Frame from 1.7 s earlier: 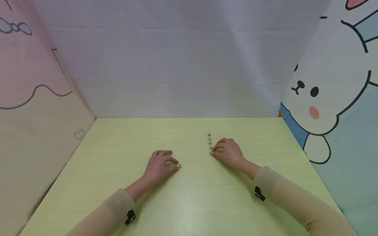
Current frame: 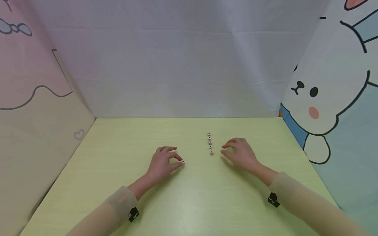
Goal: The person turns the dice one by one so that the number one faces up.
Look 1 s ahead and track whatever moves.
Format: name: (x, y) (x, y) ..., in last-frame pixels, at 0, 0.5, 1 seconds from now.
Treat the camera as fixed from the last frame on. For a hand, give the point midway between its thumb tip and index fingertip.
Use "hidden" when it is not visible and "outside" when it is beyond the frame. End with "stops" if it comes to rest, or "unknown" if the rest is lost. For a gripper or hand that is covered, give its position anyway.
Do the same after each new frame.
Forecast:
small white die: (183, 162) (197, 158) (210, 160)
left hand: (181, 163) (196, 159) (208, 160)
right hand: (221, 150) (233, 150) (238, 160)

